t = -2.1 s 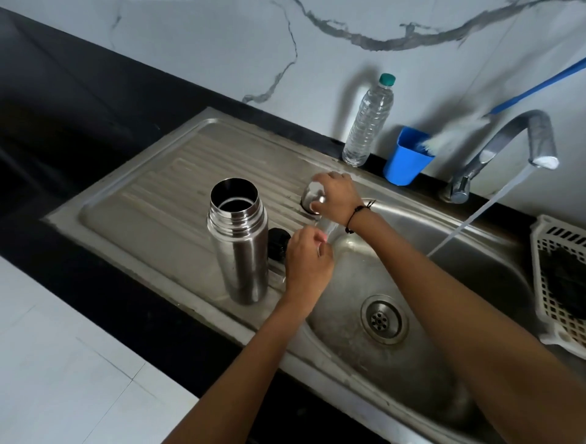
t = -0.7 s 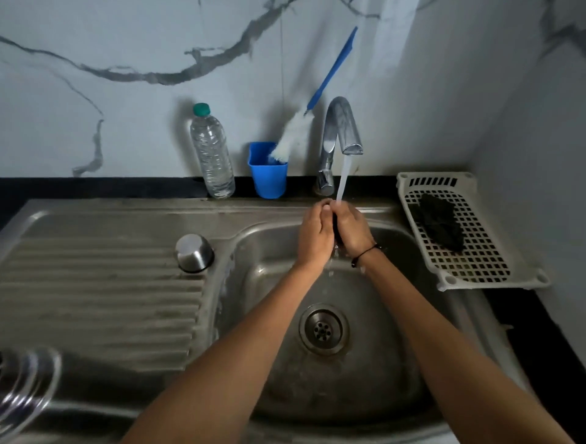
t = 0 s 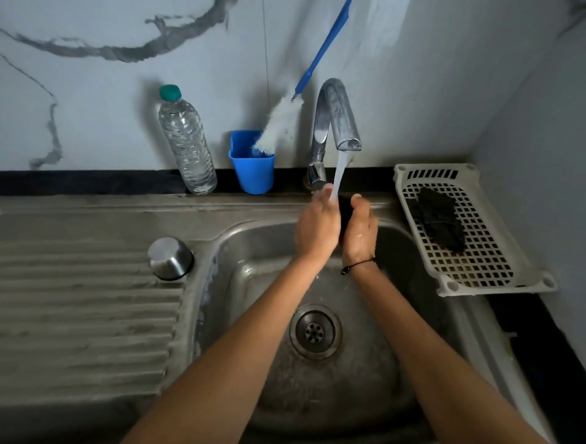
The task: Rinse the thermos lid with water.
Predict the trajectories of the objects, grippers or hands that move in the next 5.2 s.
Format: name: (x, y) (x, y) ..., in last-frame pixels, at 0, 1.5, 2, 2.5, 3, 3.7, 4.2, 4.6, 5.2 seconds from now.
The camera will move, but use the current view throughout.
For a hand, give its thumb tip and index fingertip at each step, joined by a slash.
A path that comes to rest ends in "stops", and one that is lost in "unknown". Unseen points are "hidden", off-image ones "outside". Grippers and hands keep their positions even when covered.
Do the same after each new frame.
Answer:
black thermos stopper lid: (344, 212) (318, 217) (321, 218) (318, 223) (314, 219) (316, 216) (317, 227) (318, 226) (312, 238)
left hand: (330, 184)/(339, 205) (315, 249)/(326, 207) (321, 250)/(325, 204) (322, 250)/(327, 206) (311, 251)/(312, 209) (313, 224)/(310, 208) (307, 207)/(326, 227) (305, 206)/(321, 221) (317, 204)/(327, 237)
right hand: (356, 195)/(345, 213) (312, 205)/(311, 204) (330, 192)/(312, 203) (319, 205)/(309, 205) (313, 218)/(303, 197) (326, 196)/(312, 203) (329, 200)/(311, 208) (329, 202)/(326, 207) (318, 208)/(320, 210)

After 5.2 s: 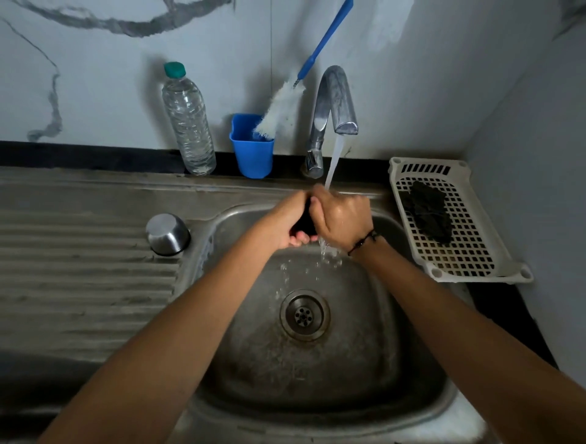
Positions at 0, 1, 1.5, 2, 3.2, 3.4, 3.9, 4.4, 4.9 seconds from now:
black thermos stopper lid: (307, 220) (320, 226) (333, 216) (328, 211) (330, 214) (334, 214) (331, 211) (326, 213) (322, 221)
left hand: (313, 189)/(321, 221) (305, 191)/(310, 218) (322, 184)/(325, 194) (313, 186)/(321, 210) (320, 192)/(332, 198) (317, 195)/(330, 200) (313, 195)/(327, 199) (315, 186)/(325, 213) (303, 223)/(314, 231)
right hand: (314, 191)/(316, 195) (319, 211)/(308, 224) (334, 190)/(321, 210) (337, 190)/(324, 214) (337, 201)/(322, 221) (337, 206)/(322, 222) (335, 204)/(319, 218) (345, 195)/(332, 208) (320, 228)/(323, 203)

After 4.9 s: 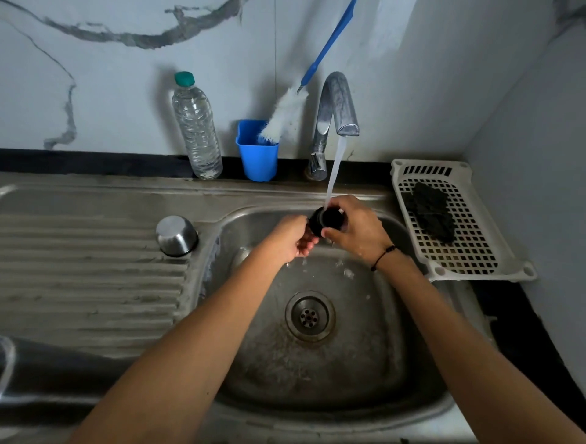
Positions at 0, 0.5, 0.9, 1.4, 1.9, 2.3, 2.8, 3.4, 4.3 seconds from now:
black thermos stopper lid: (326, 222) (327, 233) (320, 222) (322, 233) (328, 221) (326, 226) (328, 219) (329, 221) (278, 243)
left hand: (308, 224)/(318, 231) (302, 240)/(311, 236) (299, 231)/(306, 229) (298, 231)/(305, 229) (300, 233)/(306, 230) (298, 234)/(304, 233) (298, 236)/(303, 235) (297, 240)/(304, 238) (282, 247)/(272, 227)
right hand: (324, 229)/(326, 204) (329, 230)/(329, 217) (323, 225)/(325, 207) (328, 230)/(326, 210) (331, 228)/(331, 207) (328, 228)/(329, 213) (336, 226)/(319, 230) (333, 225)/(331, 204) (271, 271)/(274, 219)

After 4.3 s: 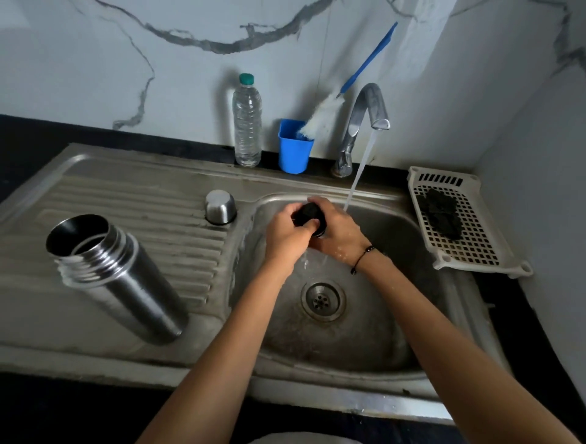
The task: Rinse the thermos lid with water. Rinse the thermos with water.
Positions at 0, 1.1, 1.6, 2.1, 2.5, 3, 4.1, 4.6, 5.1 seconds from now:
black thermos stopper lid: (309, 219) (205, 236) stops
stainless steel thermos body: (124, 282) (124, 282) (134, 277) (200, 236) (367, 242) (358, 219) (350, 209) (362, 195) (364, 208)
left hand: (315, 219)/(307, 203) (222, 263)/(199, 233) (188, 298)/(196, 293) (204, 288)/(215, 285) (353, 227)/(343, 217) (382, 167)/(375, 182) (363, 159)/(344, 148) (376, 199)/(365, 174) (361, 163)/(349, 152)
right hand: (303, 238)/(309, 196) (210, 249)/(204, 214) (163, 323)/(157, 257) (194, 281)/(206, 247) (341, 254)/(370, 241) (349, 225)/(358, 212) (357, 188)/(347, 190) (372, 177)/(353, 188) (371, 190)/(362, 192)

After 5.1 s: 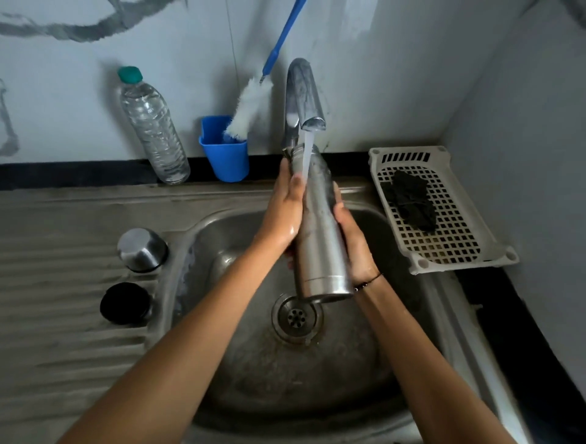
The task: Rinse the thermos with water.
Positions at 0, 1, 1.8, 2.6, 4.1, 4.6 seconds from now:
stainless steel thermos body: (318, 224) (305, 222) (315, 225) (317, 212) (314, 229) (308, 224)
left hand: (303, 169)/(288, 152) (316, 183)/(308, 155) (322, 176)/(306, 156) (337, 195)/(321, 162) (324, 164)/(309, 127) (326, 183)/(321, 145)
right hand: (320, 204)/(314, 198) (313, 197)/(315, 175) (324, 212)/(317, 198) (338, 189)/(307, 195) (335, 194)/(300, 215) (333, 198)/(305, 206)

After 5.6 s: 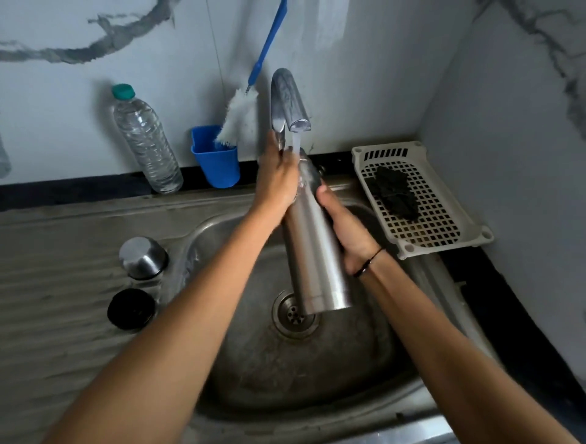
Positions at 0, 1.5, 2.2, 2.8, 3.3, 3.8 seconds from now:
stainless steel thermos body: (311, 233) (301, 205) (299, 205) (298, 226) (304, 223) (306, 213)
left hand: (292, 150)/(282, 130) (312, 180)/(296, 153) (316, 188)/(287, 185) (298, 150)/(283, 159) (307, 255)/(305, 236) (309, 166)/(315, 190)
right hand: (316, 187)/(299, 185) (322, 177)/(285, 194) (314, 195)/(309, 183) (311, 194)/(289, 209) (318, 203)/(281, 223) (326, 216)/(302, 220)

